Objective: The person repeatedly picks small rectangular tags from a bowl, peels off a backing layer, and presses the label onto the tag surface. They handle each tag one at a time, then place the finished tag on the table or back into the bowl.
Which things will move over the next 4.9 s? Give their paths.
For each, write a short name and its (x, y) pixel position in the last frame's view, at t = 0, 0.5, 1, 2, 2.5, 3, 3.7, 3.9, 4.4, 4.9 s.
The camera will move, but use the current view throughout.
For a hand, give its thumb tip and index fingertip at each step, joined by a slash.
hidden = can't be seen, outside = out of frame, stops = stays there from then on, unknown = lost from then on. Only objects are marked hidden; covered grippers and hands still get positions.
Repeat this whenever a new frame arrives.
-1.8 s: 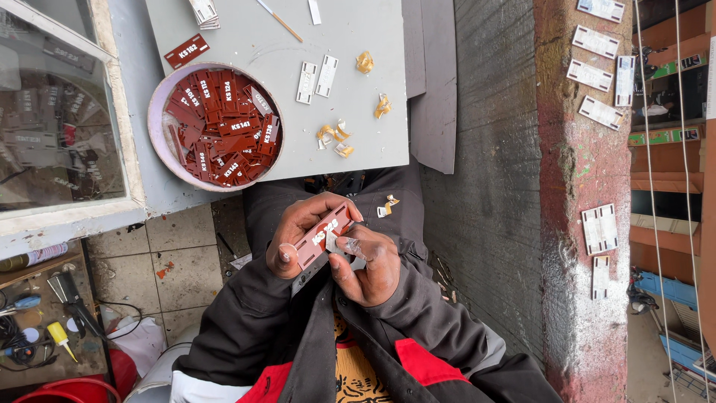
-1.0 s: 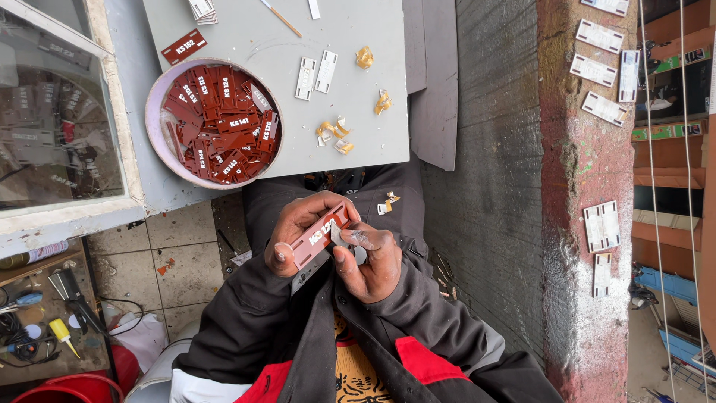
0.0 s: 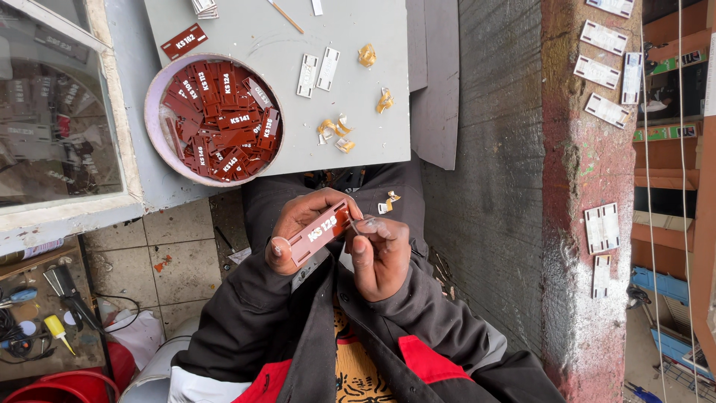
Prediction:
small metal blade: (354, 226) (340, 235) (352, 227) (351, 226) (352, 225) stops
left hand: (278, 257)/(360, 214) (280, 258)/(358, 211) (280, 263)/(357, 213) (286, 273)/(367, 215) (284, 269)/(371, 216) (293, 269)/(369, 206) stops
right hand: (361, 242)/(360, 228) (338, 250)/(349, 232) (370, 237)/(365, 224) (368, 230)/(359, 214) (372, 228)/(362, 214) (373, 224)/(363, 210) (368, 222)/(360, 208) (371, 224)/(361, 210) (373, 221)/(364, 206) (368, 223)/(359, 211)

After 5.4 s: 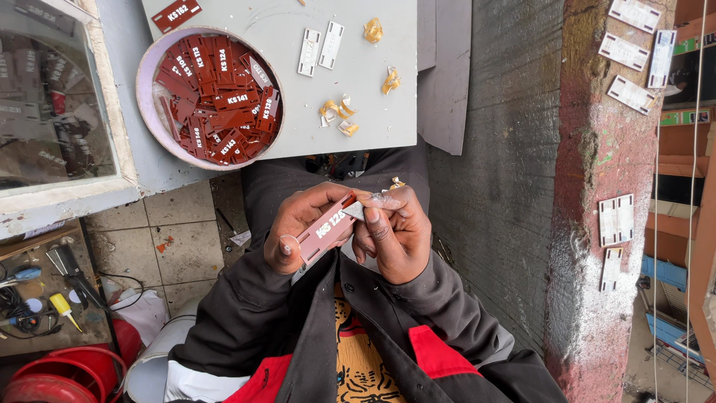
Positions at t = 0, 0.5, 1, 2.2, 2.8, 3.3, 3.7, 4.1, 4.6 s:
red tag marked KS 128: (328, 228) (329, 229) (331, 235) (329, 235) (329, 240) (337, 231) (339, 231) (343, 229) (343, 220)
small metal blade: (355, 210) (357, 210) (359, 217) (356, 220) (356, 219) (375, 222) (358, 238) (355, 227) (351, 222)
left hand: (284, 260)/(369, 205) (283, 250)/(365, 200) (282, 262)/(366, 205) (284, 253)/(366, 204) (282, 262)/(366, 204) (295, 280)/(353, 185) (305, 288)/(350, 184) (311, 285)/(357, 183) (320, 280)/(348, 178)
right hand: (375, 213)/(363, 201) (376, 208)/(363, 198) (379, 213)/(365, 204) (372, 213)/(360, 206) (375, 215)/(365, 206) (390, 233)/(390, 215) (372, 245)/(375, 229) (373, 223)/(371, 218) (371, 217)/(367, 213)

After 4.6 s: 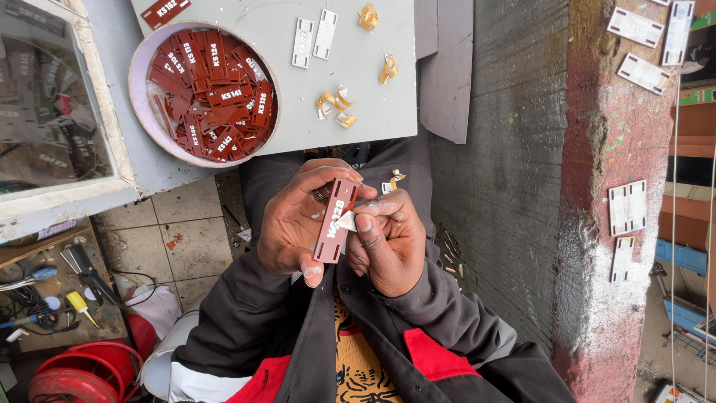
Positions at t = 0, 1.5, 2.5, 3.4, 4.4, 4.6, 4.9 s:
red tag marked KS 128: (336, 221) (338, 221) (335, 222) (316, 183) (233, 103) hidden hidden
small metal blade: (347, 222) (350, 225) (359, 221) (369, 214) (375, 174) (374, 180) (379, 183)
left hand: (313, 283)/(341, 177) (329, 287)/(337, 176) (323, 289)/(334, 176) (314, 230)/(311, 141) (252, 129)/(220, 104) (300, 88)/(290, 65) (313, 54)/(294, 25)
right hand: (367, 216)/(363, 212) (369, 220)/(364, 215) (380, 212)/(373, 210) (382, 220)/(370, 216) (382, 180)/(375, 183) (380, 185)/(375, 188) (384, 188)/(382, 197)

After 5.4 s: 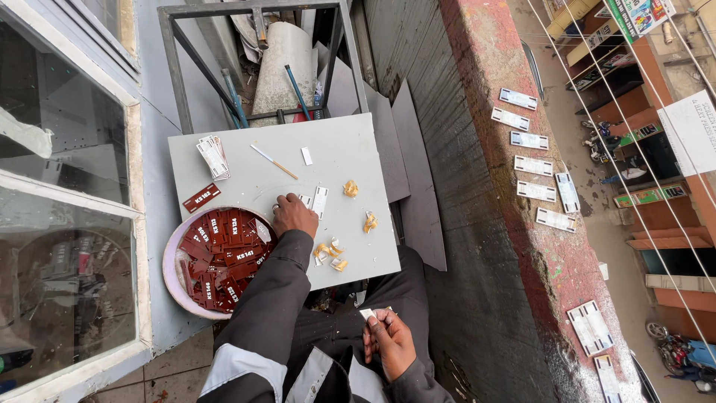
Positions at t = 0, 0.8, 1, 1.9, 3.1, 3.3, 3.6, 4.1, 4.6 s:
small metal blade: (367, 315) (370, 314) (371, 315) (342, 331) (355, 355) (355, 352) (356, 345) (351, 334) (351, 332)
red tag with white peel-off covering: (305, 201) (306, 199) (307, 199) outside outside outside outside outside outside
left hand: (307, 210)/(292, 203) (310, 212)/(293, 193) (300, 198)/(296, 195) (318, 343)/(321, 334) (342, 377)/(345, 363) (343, 378)/(344, 361) (343, 370)/(344, 353) (339, 356)/(341, 345) (339, 358)/(341, 346)
right hand: (371, 318)/(369, 328) (374, 319)/(370, 331) (376, 320)/(372, 327) (353, 335)/(350, 338) (367, 363)/(362, 361) (369, 358)/(364, 354) (370, 352)/(364, 347) (360, 339)/(357, 336) (361, 339)/(357, 337)

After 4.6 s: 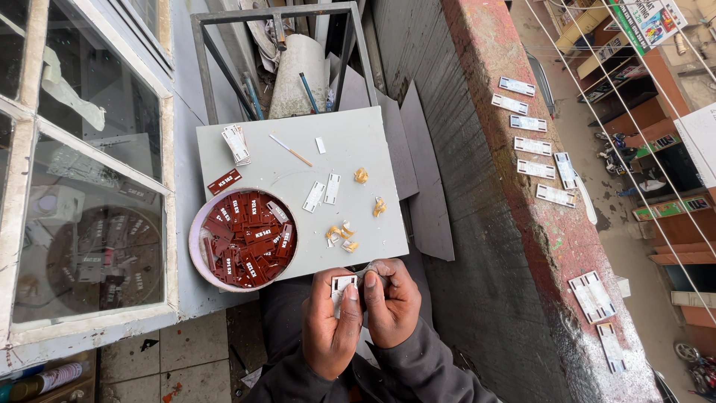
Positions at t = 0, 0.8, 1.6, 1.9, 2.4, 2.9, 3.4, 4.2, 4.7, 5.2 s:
small metal blade: (362, 273) (363, 280) (363, 279) (362, 275) (354, 271) (364, 270) (373, 270) (380, 250) (367, 263) (381, 257)
red tag with white peel-off covering: (343, 294) (345, 296) (343, 295) (342, 291) (341, 282) (340, 277) (347, 290) (344, 289) (342, 291) (336, 281)
left hand: (352, 290)/(353, 283) (353, 293)/(354, 286) (352, 291)/(352, 284) (350, 287)/(350, 282) (346, 278)/(345, 273) (349, 276)/(352, 250) (363, 322)/(354, 259) (364, 333)/(346, 262) (358, 329)/(347, 263) (350, 315)/(339, 251)
right hand: (371, 277)/(368, 278) (372, 280)/(370, 283) (371, 279)/(368, 283) (364, 275)/(365, 280) (359, 269)/(357, 276) (356, 276)/(359, 280) (360, 266)/(361, 278) (386, 264)/(377, 251) (355, 285)/(352, 280) (364, 279)/(363, 278)

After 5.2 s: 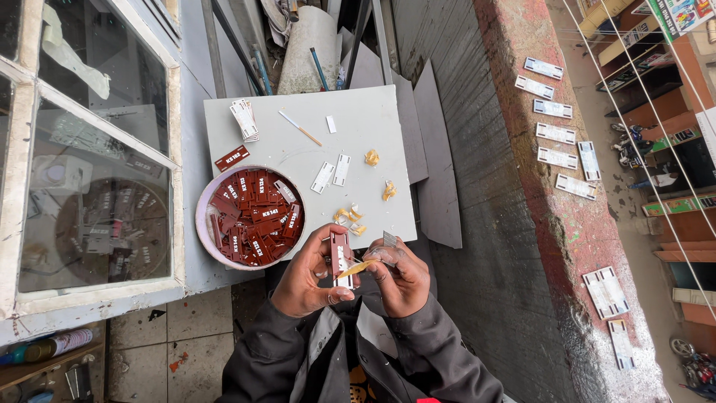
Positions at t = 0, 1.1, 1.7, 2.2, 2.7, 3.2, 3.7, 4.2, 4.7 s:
small metal blade: (388, 241) (396, 239) (362, 256) (394, 249) (366, 271) (355, 275) stops
red tag with white peel-off covering: (341, 263) (320, 257) (339, 267) (323, 261) (330, 270) (338, 273) (343, 275) stops
white and yellow backing strip: (356, 269) (375, 245) (347, 276) (369, 272) (364, 255) hidden hidden hidden hidden
left hand: (354, 298)/(345, 232) (338, 297)/(318, 227) (351, 306)/(339, 235) (338, 303)/(326, 232) (336, 318)/(336, 242) (347, 321)/(344, 242) (349, 323)/(350, 245) (353, 328)/(353, 245) (354, 331)/(354, 245)
right hand: (370, 263)/(369, 262) (377, 251)/(387, 252) (346, 277)/(353, 272) (383, 279)/(374, 263) (380, 283)/(361, 270) (366, 279)/(362, 281) stops

